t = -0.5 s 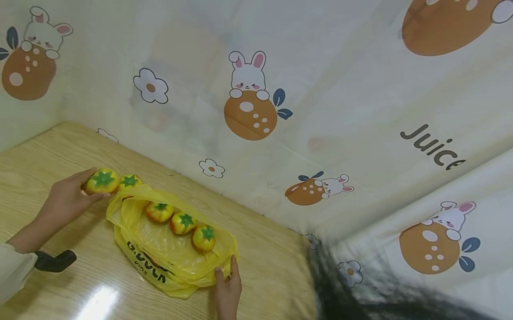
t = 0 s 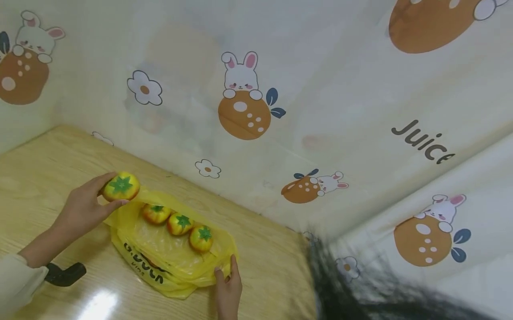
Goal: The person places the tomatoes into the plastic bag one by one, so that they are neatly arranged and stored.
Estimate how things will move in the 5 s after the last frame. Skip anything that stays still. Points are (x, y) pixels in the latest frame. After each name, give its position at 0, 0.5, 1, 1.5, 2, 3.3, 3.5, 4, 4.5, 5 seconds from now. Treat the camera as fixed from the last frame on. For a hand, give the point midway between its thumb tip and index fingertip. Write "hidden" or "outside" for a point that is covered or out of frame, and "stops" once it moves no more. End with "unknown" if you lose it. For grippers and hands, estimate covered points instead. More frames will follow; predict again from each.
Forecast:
yellow-red tomato with green top: (121, 187) (136, 213) (143, 230) (140, 229) (142, 236) (143, 241) stops
left hand: (135, 187) (151, 214) (157, 229) (155, 225) (154, 236) (120, 180) (131, 182) (142, 186) (140, 188) (138, 191)

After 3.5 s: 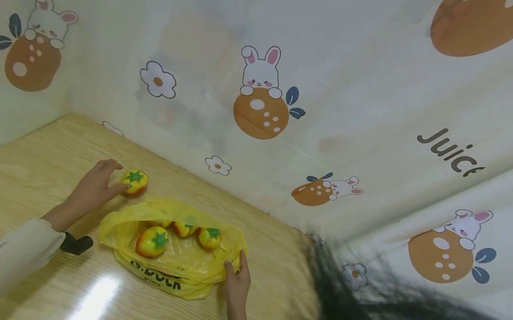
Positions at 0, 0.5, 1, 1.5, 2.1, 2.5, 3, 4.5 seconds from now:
yellow-red tomato with green top: (135, 182) (136, 181) (135, 183) (135, 183) (133, 187) (126, 187) (104, 172) (168, 234)
left hand: (139, 177) (150, 181) (148, 183) (146, 185) (145, 187) (139, 186) (117, 172) (181, 231)

